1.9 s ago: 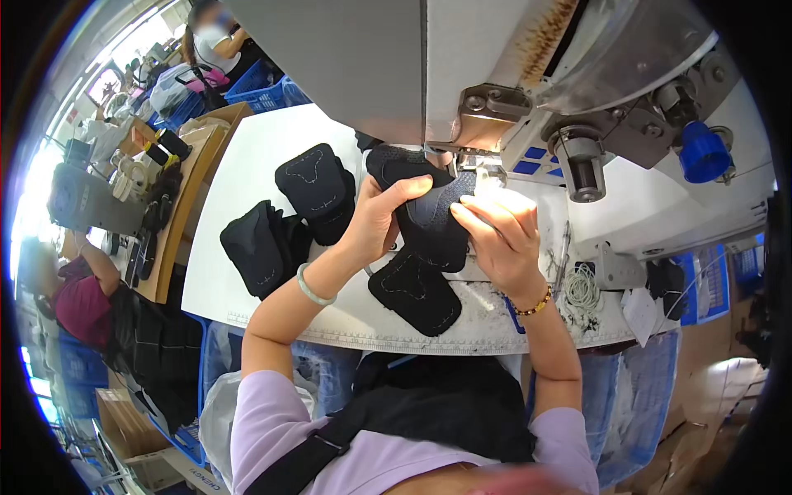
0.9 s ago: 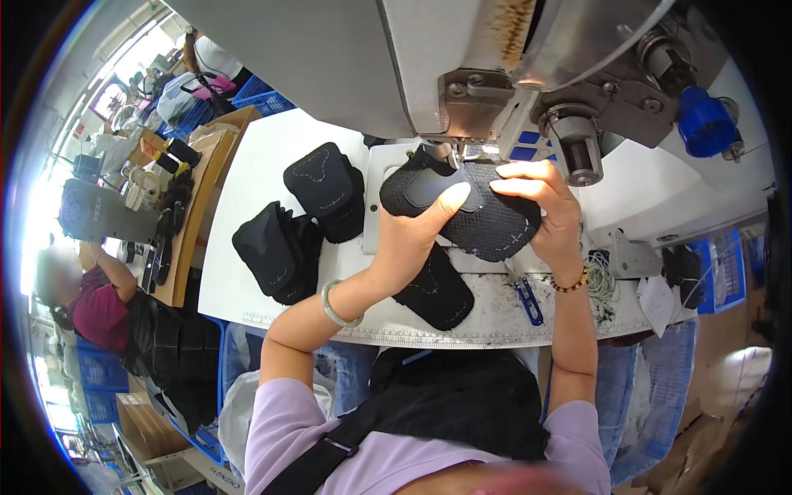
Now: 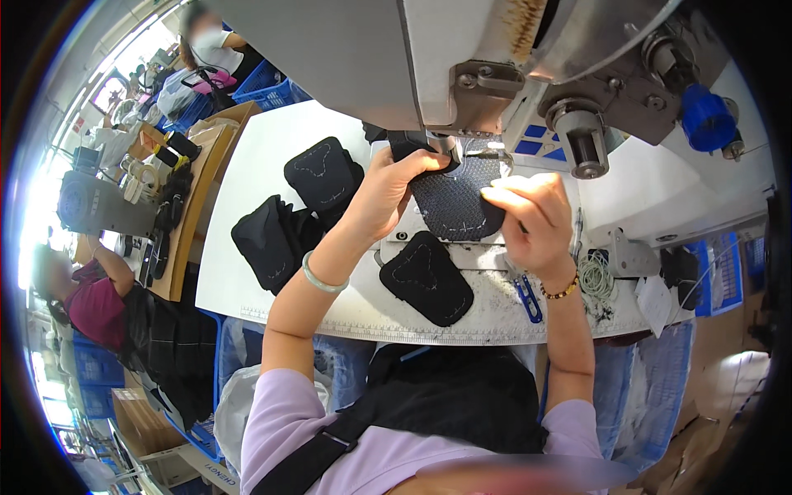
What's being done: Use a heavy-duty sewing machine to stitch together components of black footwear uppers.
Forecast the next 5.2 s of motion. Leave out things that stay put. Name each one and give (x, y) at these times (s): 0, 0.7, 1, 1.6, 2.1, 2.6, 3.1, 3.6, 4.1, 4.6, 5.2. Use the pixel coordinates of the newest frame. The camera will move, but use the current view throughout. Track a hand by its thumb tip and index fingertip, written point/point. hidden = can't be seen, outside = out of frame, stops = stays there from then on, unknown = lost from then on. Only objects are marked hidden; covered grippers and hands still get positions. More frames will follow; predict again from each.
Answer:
black mesh shoe panel with patch: (448, 188) (265, 211) (265, 242) stops
black mesh shoe panel: (426, 278) (426, 278) (426, 278) (415, 267) (448, 241) (454, 251) (451, 248) (449, 257) (431, 249) (422, 214) (447, 197)
small black three-lobed patch: hidden (524, 210) (526, 205) (431, 257) (455, 245) (461, 233) (459, 230) (452, 229) (417, 206) (404, 186) (436, 162)
left hand: (429, 154)/(437, 150) (241, 192)/(232, 183) (240, 232)/(211, 230) (418, 265)/(415, 257) (445, 244)/(449, 222) (456, 245)/(461, 240) (454, 241)/(461, 238) (444, 231)/(453, 227) (411, 207)/(419, 196) (392, 186)/(396, 170) (433, 147)/(444, 141)
right hand: (509, 203)/(497, 188) (530, 227)/(538, 215) (535, 220)/(541, 214) (447, 279)/(453, 280) (464, 268)/(485, 258) (471, 247)/(487, 262) (468, 244)/(483, 258) (504, 230)/(519, 227) (470, 238)/(451, 237) (459, 230)/(436, 213) (474, 212)/(464, 179)

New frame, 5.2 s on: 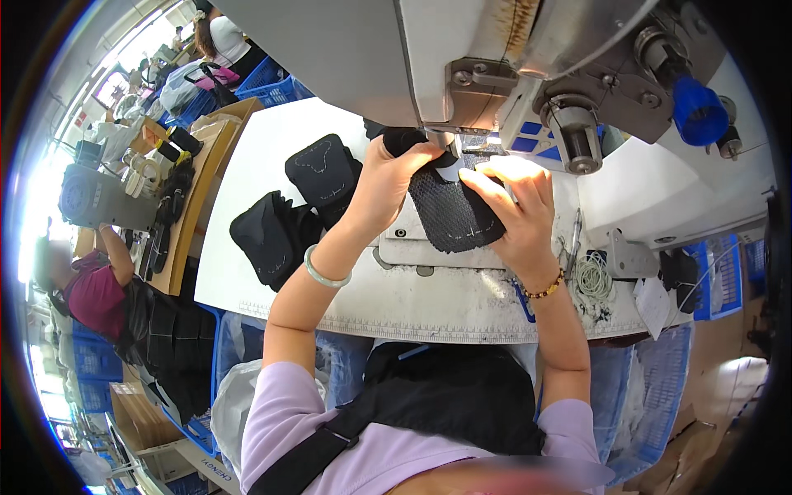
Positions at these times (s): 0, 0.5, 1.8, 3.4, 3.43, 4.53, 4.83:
black mesh shoe panel: (445, 196) (448, 193) (446, 178) (451, 179) stops
small black three-lobed patch: (436, 161) (438, 161) (429, 148) (427, 172) (426, 172) (459, 185) (454, 184)
left hand: (433, 146)/(444, 140) (438, 153)/(443, 149) (435, 154)/(447, 157) (426, 146)/(430, 140) (428, 146)/(430, 139) (439, 173)/(439, 161) (403, 206)/(413, 170)
right hand: (473, 211)/(463, 178) (474, 207)/(470, 177) (478, 209)/(466, 192) (519, 173)/(515, 147) (520, 171)/(520, 146) (488, 205)/(506, 188) (491, 202)/(491, 191)

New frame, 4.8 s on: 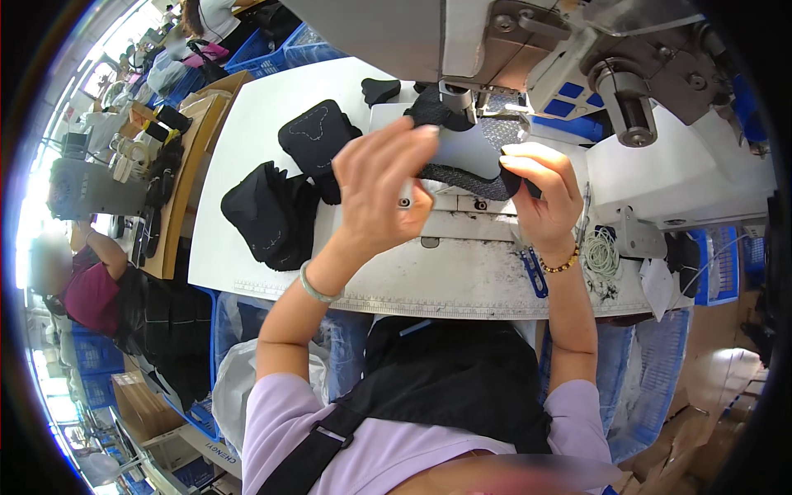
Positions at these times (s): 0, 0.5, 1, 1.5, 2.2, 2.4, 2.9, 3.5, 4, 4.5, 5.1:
black mesh shoe panel: (464, 151) (475, 141) (478, 144) (465, 140) (467, 134) (470, 132) (469, 137) (458, 163) (468, 163) (466, 149) (461, 137)
small black three-lobed patch: (464, 151) (488, 161) (484, 155) (463, 138) hidden hidden hidden (452, 170) (471, 166) (466, 143) (441, 128)
left hand: (408, 174)/(423, 135) (455, 169)/(477, 150) (448, 158)/(474, 145) (435, 138)/(453, 128) (432, 133)/(447, 122) (431, 141)/(452, 127) (435, 153)/(449, 138) (425, 172)/(456, 140) (442, 170)/(465, 140) (433, 157)/(459, 129) (429, 142)/(447, 116)
right hand: (503, 172)/(506, 160) (509, 171)/(510, 160) (509, 173)/(505, 162) (488, 171)/(482, 150) (483, 166)/(482, 148) (478, 167)/(480, 149) (487, 157)/(491, 140) (479, 191)/(488, 181) (493, 192)/(499, 183) (492, 178)/(490, 165) (481, 162)/(482, 144)

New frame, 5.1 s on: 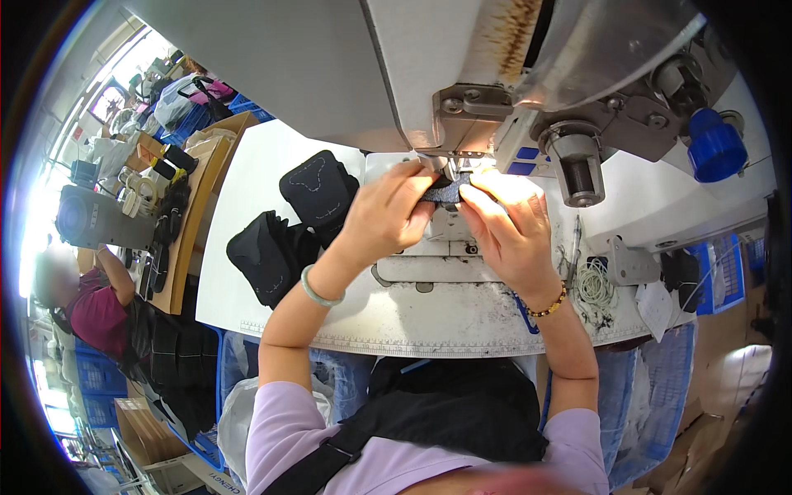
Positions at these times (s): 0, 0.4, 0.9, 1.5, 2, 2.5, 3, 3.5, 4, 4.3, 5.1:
black mesh shoe panel: (445, 188) (417, 185) (412, 194) (410, 189) (416, 204) (418, 213) (447, 219) (461, 217) (454, 214) (440, 205) (440, 205)
small black three-lobed patch: (428, 182) (413, 174) (411, 184) (414, 181) (418, 172) (413, 205) (431, 206) (436, 203) (434, 183) (420, 167) (426, 182)
left hand: (417, 193)/(432, 169) (420, 150)/(433, 147) (422, 155)/(438, 153) (427, 157)/(436, 150) (422, 170)/(436, 160) (423, 188)/(431, 163) (450, 206)/(452, 196) (463, 206)/(460, 208) (443, 183)/(442, 177) (426, 169)/(439, 171) (389, 134)/(394, 136)
right hand: (465, 211)/(464, 195) (468, 203)/(467, 183) (470, 203)/(468, 181) (469, 208)/(462, 186) (455, 225)/(439, 206) (457, 235)/(440, 214) (488, 225)/(480, 206) (498, 220)/(493, 197) (495, 217)/(484, 194) (486, 221)/(470, 200) (540, 173)/(541, 159)

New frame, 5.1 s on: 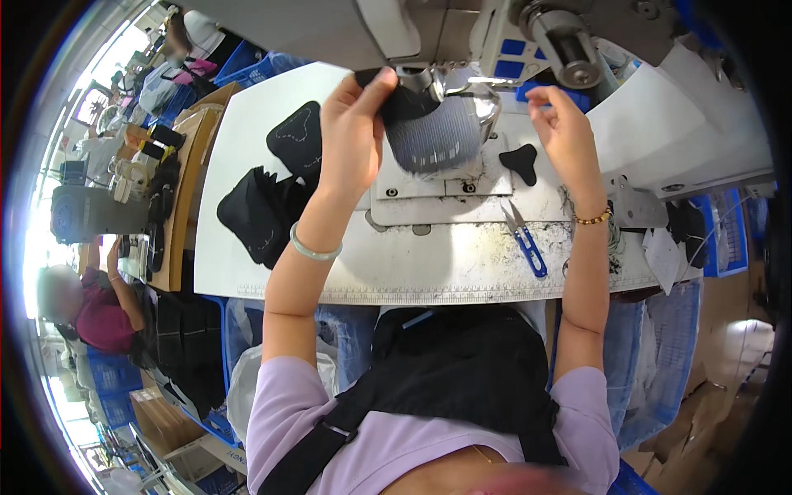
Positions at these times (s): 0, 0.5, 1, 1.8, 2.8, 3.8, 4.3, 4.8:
black mesh shoe panel: (427, 124) (252, 215) stops
small black three-lobed patch: (408, 99) (245, 204) stops
black mesh shoe panel: (297, 137) (297, 137) (304, 141) (422, 208) (444, 196) (407, 150) (431, 142) (439, 141)
small black three-lobed patch: (520, 162) (525, 166) (527, 163) (441, 214) (446, 178) (394, 116) (413, 105) (422, 111)
left hand: (373, 73)/(379, 75) (229, 201)/(210, 200) (294, 131)/(284, 119) (412, 193)/(416, 177) (448, 186)/(452, 182) (393, 112)/(404, 107) (420, 98)/(430, 89) (429, 113)/(431, 109)
right hand: (538, 111)/(538, 97) (535, 174)/(536, 148) (534, 166)/(543, 153) (464, 215)/(467, 205) (466, 181)/(483, 184) (449, 171)/(430, 141) (457, 165)/(449, 131) (461, 164)/(457, 130)

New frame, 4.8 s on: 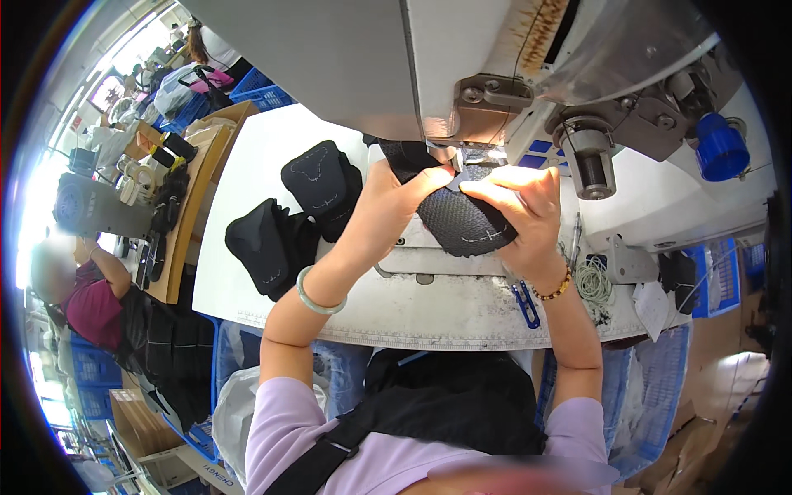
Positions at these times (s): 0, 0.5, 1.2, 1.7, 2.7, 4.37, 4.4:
black mesh shoe panel: (452, 200) (444, 193) (444, 183) (444, 183) (448, 195) (457, 190) (456, 189)
small black three-lobed patch: (439, 171) (432, 162) (409, 158) (413, 178) (455, 196) (464, 192) (463, 192)
left hand: (445, 171)/(446, 167) (441, 156)/(453, 154) (439, 161)/(446, 157) (444, 175)/(443, 161) (438, 181)/(444, 180) (432, 200)/(452, 183) (432, 199)/(451, 182)
right hand: (469, 221)/(468, 190) (486, 214)/(465, 186) (505, 201)/(488, 187) (513, 181)/(501, 164) (489, 218)/(486, 212) (488, 216)/(482, 204) (486, 217)/(480, 204)

